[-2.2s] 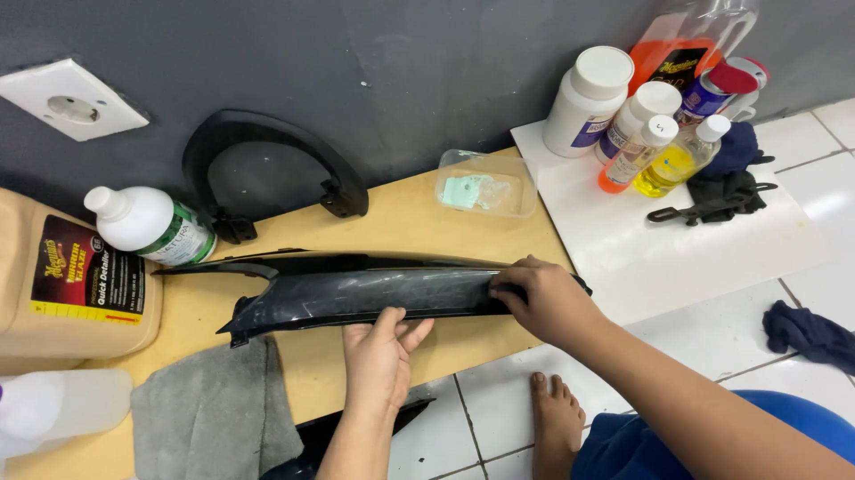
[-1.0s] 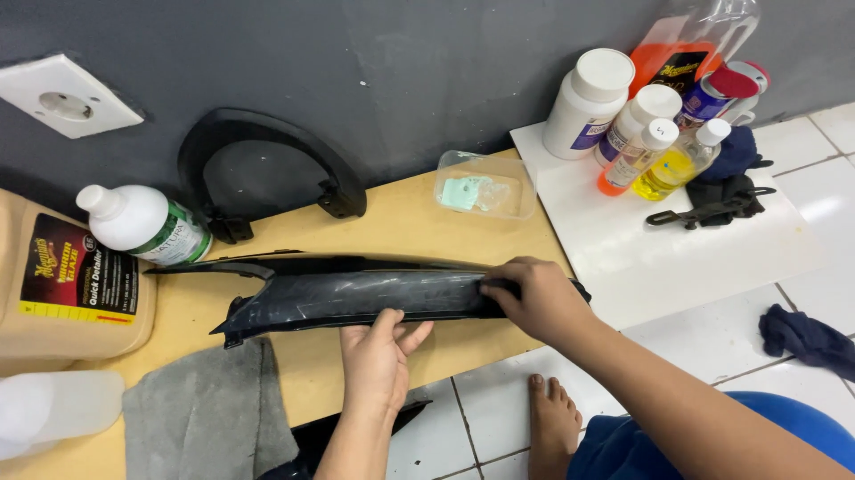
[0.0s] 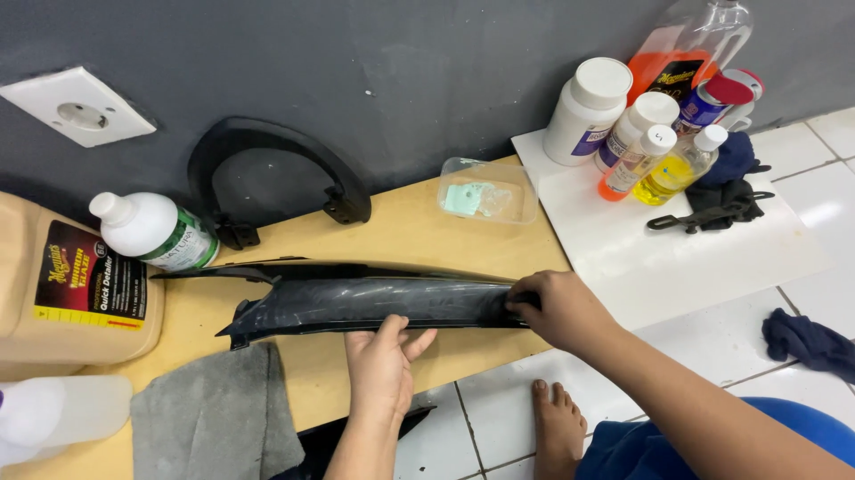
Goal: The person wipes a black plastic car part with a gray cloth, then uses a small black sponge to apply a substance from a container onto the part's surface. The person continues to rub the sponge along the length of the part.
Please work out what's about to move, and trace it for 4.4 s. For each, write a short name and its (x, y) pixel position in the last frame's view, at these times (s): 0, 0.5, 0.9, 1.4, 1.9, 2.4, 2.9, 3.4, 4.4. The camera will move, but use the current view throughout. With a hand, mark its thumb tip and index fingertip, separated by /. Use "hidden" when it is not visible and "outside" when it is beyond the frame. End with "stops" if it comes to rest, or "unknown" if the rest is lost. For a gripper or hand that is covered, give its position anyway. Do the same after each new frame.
small black sponge: (525, 300) (517, 311) (516, 312) (522, 311) (538, 299) (539, 297) (532, 306) (530, 285) (545, 307)
left hand: (403, 319)/(387, 323) (404, 319)/(388, 314) (406, 319)/(393, 340) (407, 318)/(392, 345) (405, 317)/(397, 339) (407, 319)/(394, 335) (406, 318)/(399, 331) (407, 316)/(399, 336) (407, 315)/(396, 328)
right hand: (517, 306)/(511, 303) (504, 315)/(500, 312) (504, 316)/(498, 313) (509, 313)/(506, 312) (527, 299)/(524, 297) (530, 298)/(527, 296) (523, 312)/(517, 309) (519, 285)/(514, 285) (529, 318)/(527, 312)

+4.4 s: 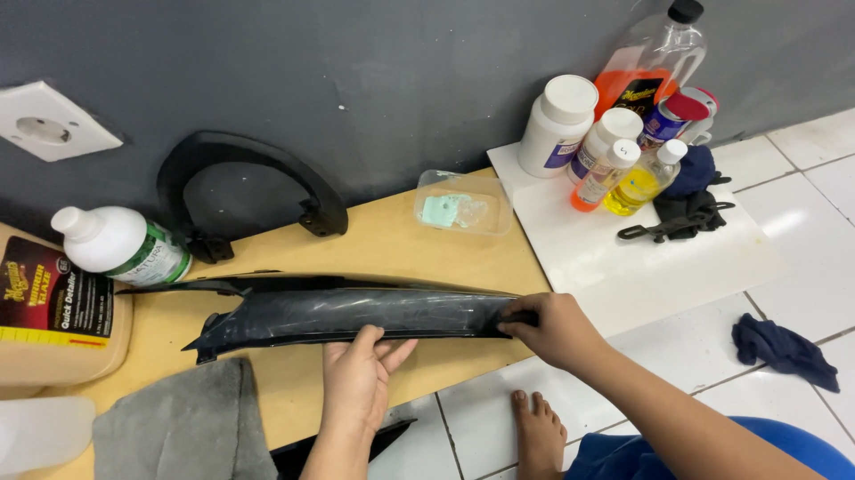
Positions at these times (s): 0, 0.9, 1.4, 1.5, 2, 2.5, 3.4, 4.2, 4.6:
small black sponge: (520, 317) (507, 320) (521, 303) (529, 294) (531, 311) (527, 320) (526, 324) (531, 325) (533, 319)
right hand: (504, 328)/(502, 322) (499, 328)/(495, 323) (507, 316)/(508, 305) (515, 305)/(521, 292) (526, 319)/(521, 313) (524, 323)/(516, 317) (521, 327)/(510, 320) (522, 328)/(516, 321) (533, 323)/(521, 315)

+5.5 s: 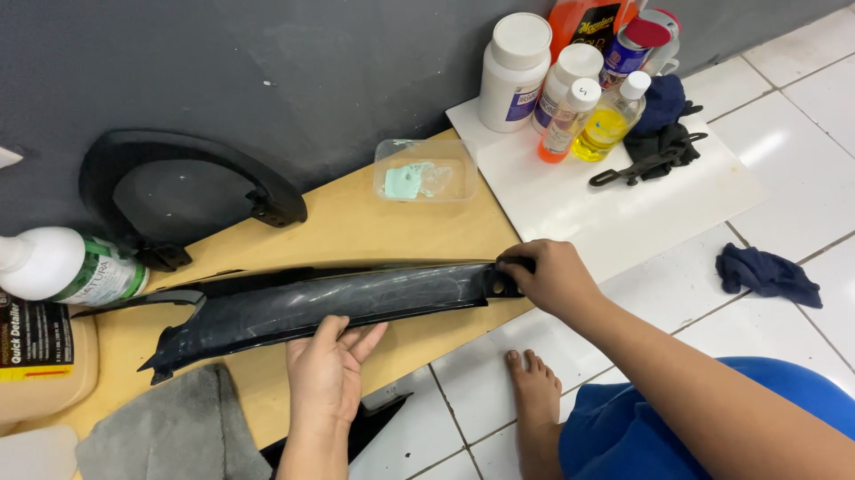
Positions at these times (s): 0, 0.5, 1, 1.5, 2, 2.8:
small black sponge: (517, 264) (515, 276) (531, 266) (526, 283) (522, 286) (504, 298)
right hand: (508, 265)/(500, 266) (510, 279)/(498, 280) (520, 268)/(515, 264) (524, 286)/(514, 278) (524, 289)/(510, 282) (492, 299)/(488, 291)

